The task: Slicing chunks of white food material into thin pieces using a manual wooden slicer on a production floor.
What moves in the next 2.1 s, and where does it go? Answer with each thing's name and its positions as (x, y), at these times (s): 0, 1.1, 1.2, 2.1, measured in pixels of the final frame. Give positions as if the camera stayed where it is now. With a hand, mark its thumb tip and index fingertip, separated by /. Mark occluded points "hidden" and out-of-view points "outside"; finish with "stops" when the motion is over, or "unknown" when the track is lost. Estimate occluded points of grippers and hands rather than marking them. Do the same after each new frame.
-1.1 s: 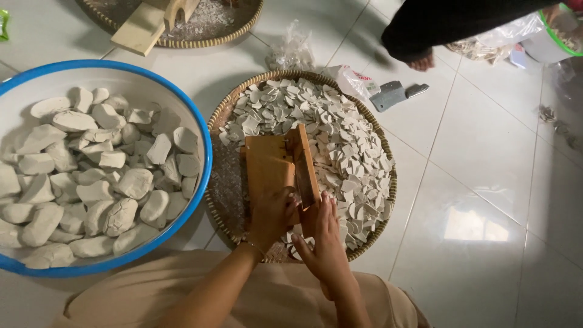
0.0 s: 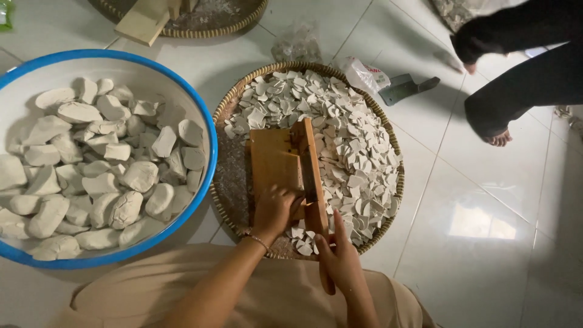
left hand: (295, 196)/(297, 193) (301, 193)/(299, 183) (299, 192)/(299, 180) (303, 196)/(308, 177)
right hand: (318, 236)/(336, 210) (292, 231)/(321, 200) (297, 229)/(327, 200) (309, 229)/(336, 198)

